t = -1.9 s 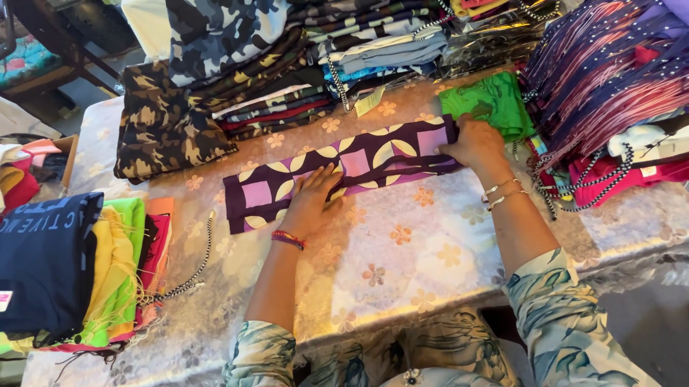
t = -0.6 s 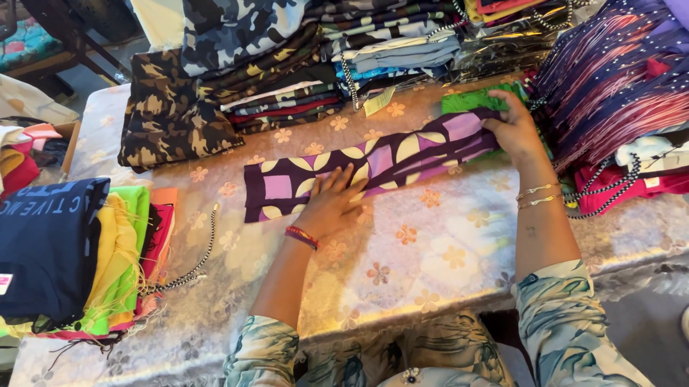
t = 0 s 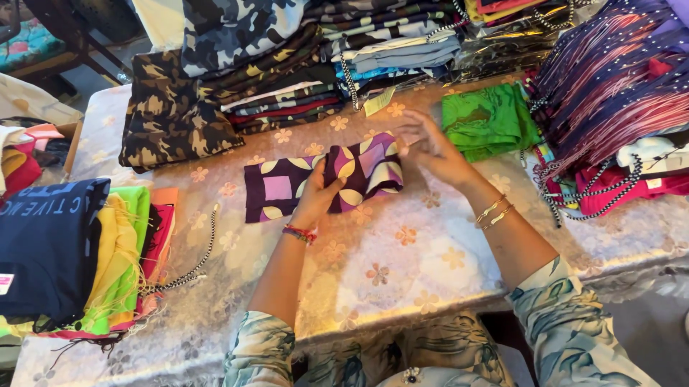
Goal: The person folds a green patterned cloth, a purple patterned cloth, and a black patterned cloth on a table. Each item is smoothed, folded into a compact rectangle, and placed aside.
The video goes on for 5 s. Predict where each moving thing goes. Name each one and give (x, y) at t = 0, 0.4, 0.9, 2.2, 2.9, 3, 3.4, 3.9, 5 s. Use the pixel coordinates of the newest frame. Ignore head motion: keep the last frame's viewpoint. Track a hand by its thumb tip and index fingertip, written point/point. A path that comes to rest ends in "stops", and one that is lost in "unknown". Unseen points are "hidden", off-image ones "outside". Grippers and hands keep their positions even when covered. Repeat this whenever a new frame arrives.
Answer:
purple patterned cloth: (336, 177) (331, 177) (329, 176) (332, 176) (336, 169) (341, 169) (356, 178) (358, 166) (368, 188)
left hand: (345, 177)/(340, 153) (323, 182)/(324, 169) (355, 195)/(337, 165) (304, 180)/(297, 154) (348, 197)/(344, 167) (348, 191)/(350, 172) (331, 168)/(347, 163) (335, 169)/(345, 156) (340, 176)/(349, 174)
right hand: (407, 157)/(406, 112) (389, 186)/(380, 166) (395, 185)/(376, 166) (396, 173)/(390, 147) (382, 181)/(371, 174) (385, 170)/(375, 162) (383, 164)/(372, 147) (375, 178)/(365, 166) (401, 182)/(395, 184)

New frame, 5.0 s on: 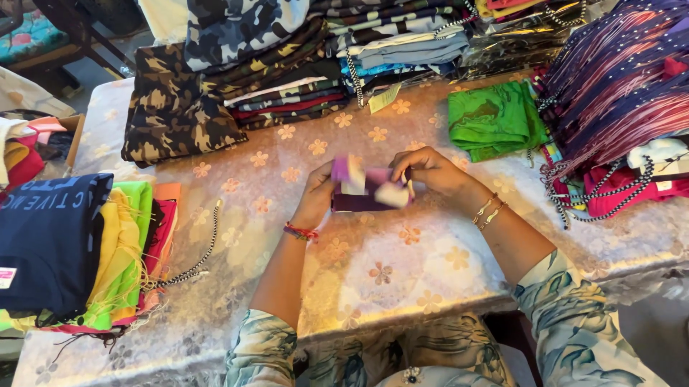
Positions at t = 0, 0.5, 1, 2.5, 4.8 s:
purple patterned cloth: (369, 187) (372, 200) (467, 97) (488, 103) (494, 113)
left hand: (341, 174)/(350, 172) (344, 179)/(359, 167) (354, 179)/(360, 162) (362, 196)/(363, 168) unknown
right hand: (403, 181)/(397, 183) (383, 194)/(369, 178) (478, 103)/(477, 94) (481, 119)/(502, 83) (452, 153)/(465, 116)

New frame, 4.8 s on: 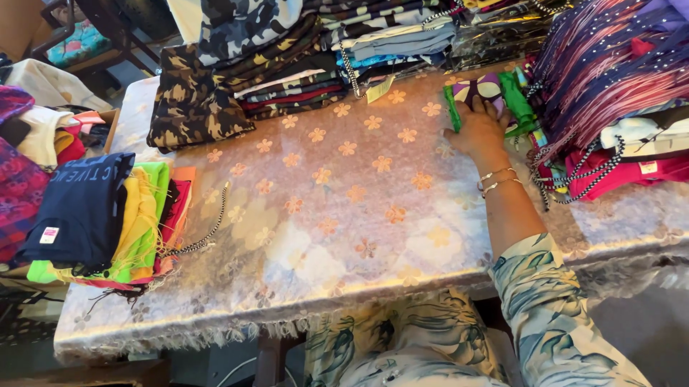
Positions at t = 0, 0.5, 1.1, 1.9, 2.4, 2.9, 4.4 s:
purple patterned cloth: (478, 95) (481, 97) (491, 101) (491, 101) (491, 101) (491, 101) (481, 105)
black and grey camouflage pants: hidden (311, 234) (312, 251) (279, 267) (328, 244) (335, 186) (364, 162)
small black device with cable: hidden hidden hidden hidden (343, 135) hidden (285, 187)
right hand: (444, 136)/(457, 101) (442, 141)/(452, 107) (373, 184)/(371, 181) (366, 268)/(331, 228) (359, 174)/(358, 180) (382, 152)/(371, 112) (501, 104)/(518, 85)

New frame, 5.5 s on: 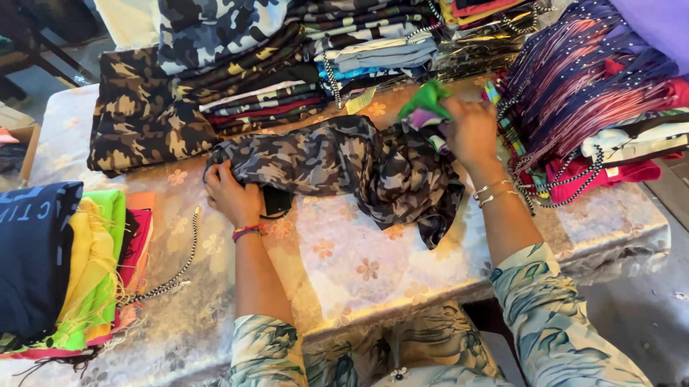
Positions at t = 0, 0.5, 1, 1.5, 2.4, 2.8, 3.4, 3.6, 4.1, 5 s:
purple patterned cloth: (433, 124) (490, 97) hidden hidden hidden hidden hidden hidden hidden hidden
green patterned cloth: (428, 102) (488, 69) hidden hidden (600, 23) (600, 23) (600, 23) (600, 23) (600, 23) hidden
black and grey camouflage pants: (347, 167) (349, 165) (343, 167) (343, 165) (359, 135) (347, 157) (339, 163) (339, 164) (357, 168) (368, 175)
left hand: (249, 184)/(228, 163) (250, 182)/(230, 161) (248, 182)/(228, 162) (246, 180)/(228, 160) (229, 165)/(224, 153) (146, 197)/(155, 186) (256, 183)/(224, 167) (243, 179)/(235, 178) (251, 185)/(251, 191) (329, 194)/(310, 183)
right hand: (447, 126)/(444, 104) (511, 70)/(513, 47) unknown

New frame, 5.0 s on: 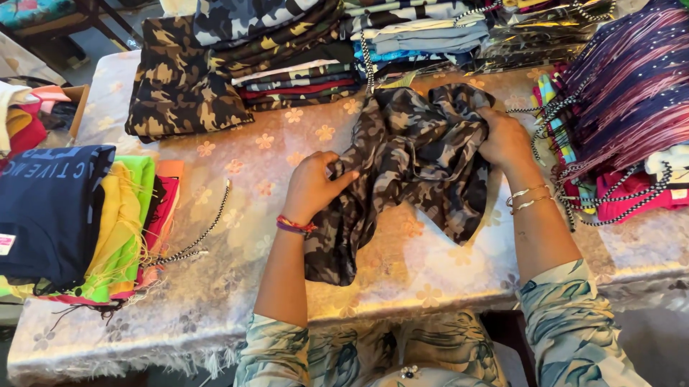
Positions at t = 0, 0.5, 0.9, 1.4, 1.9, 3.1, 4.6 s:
black and grey camouflage pants: (398, 161) (421, 171) (404, 161) (368, 160) (357, 159) (330, 162) (330, 164)
left hand: (356, 177)/(338, 164) (398, 205)/(431, 182) (344, 174)/(358, 148) (281, 163)/(249, 144) (216, 175)/(192, 147) (290, 153)/(277, 146) (322, 169)/(312, 163)
right hand: (482, 138)/(478, 111) (484, 144)/(479, 114) (486, 143)/(477, 114) (500, 123)/(496, 100) (486, 142)/(474, 96) (482, 145)/(489, 114) (455, 141)/(455, 123)

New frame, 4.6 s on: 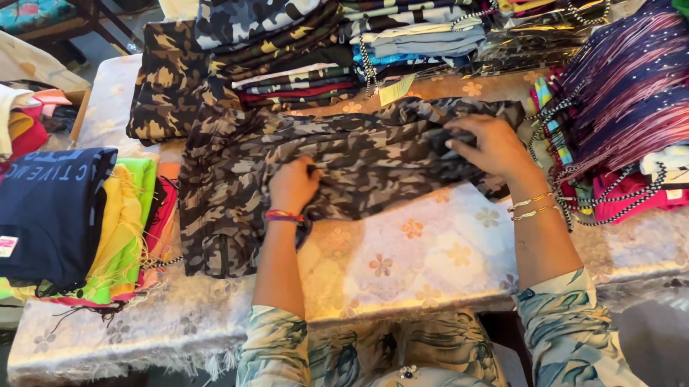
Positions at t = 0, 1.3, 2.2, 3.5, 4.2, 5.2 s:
black and grey camouflage pants: (328, 167) (293, 169) (298, 160) (298, 158) (331, 174) (323, 183)
left hand: (321, 172)/(311, 166) (356, 186)/(355, 178) (368, 172)/(362, 171) (303, 192)/(309, 182) (337, 192)/(329, 183) (284, 190)/(280, 182)
right hand: (452, 143)/(452, 125) (462, 131)/(464, 113) (397, 185)/(396, 149) (533, 122)/(528, 112) (494, 158)/(485, 136) (526, 120)/(531, 95)

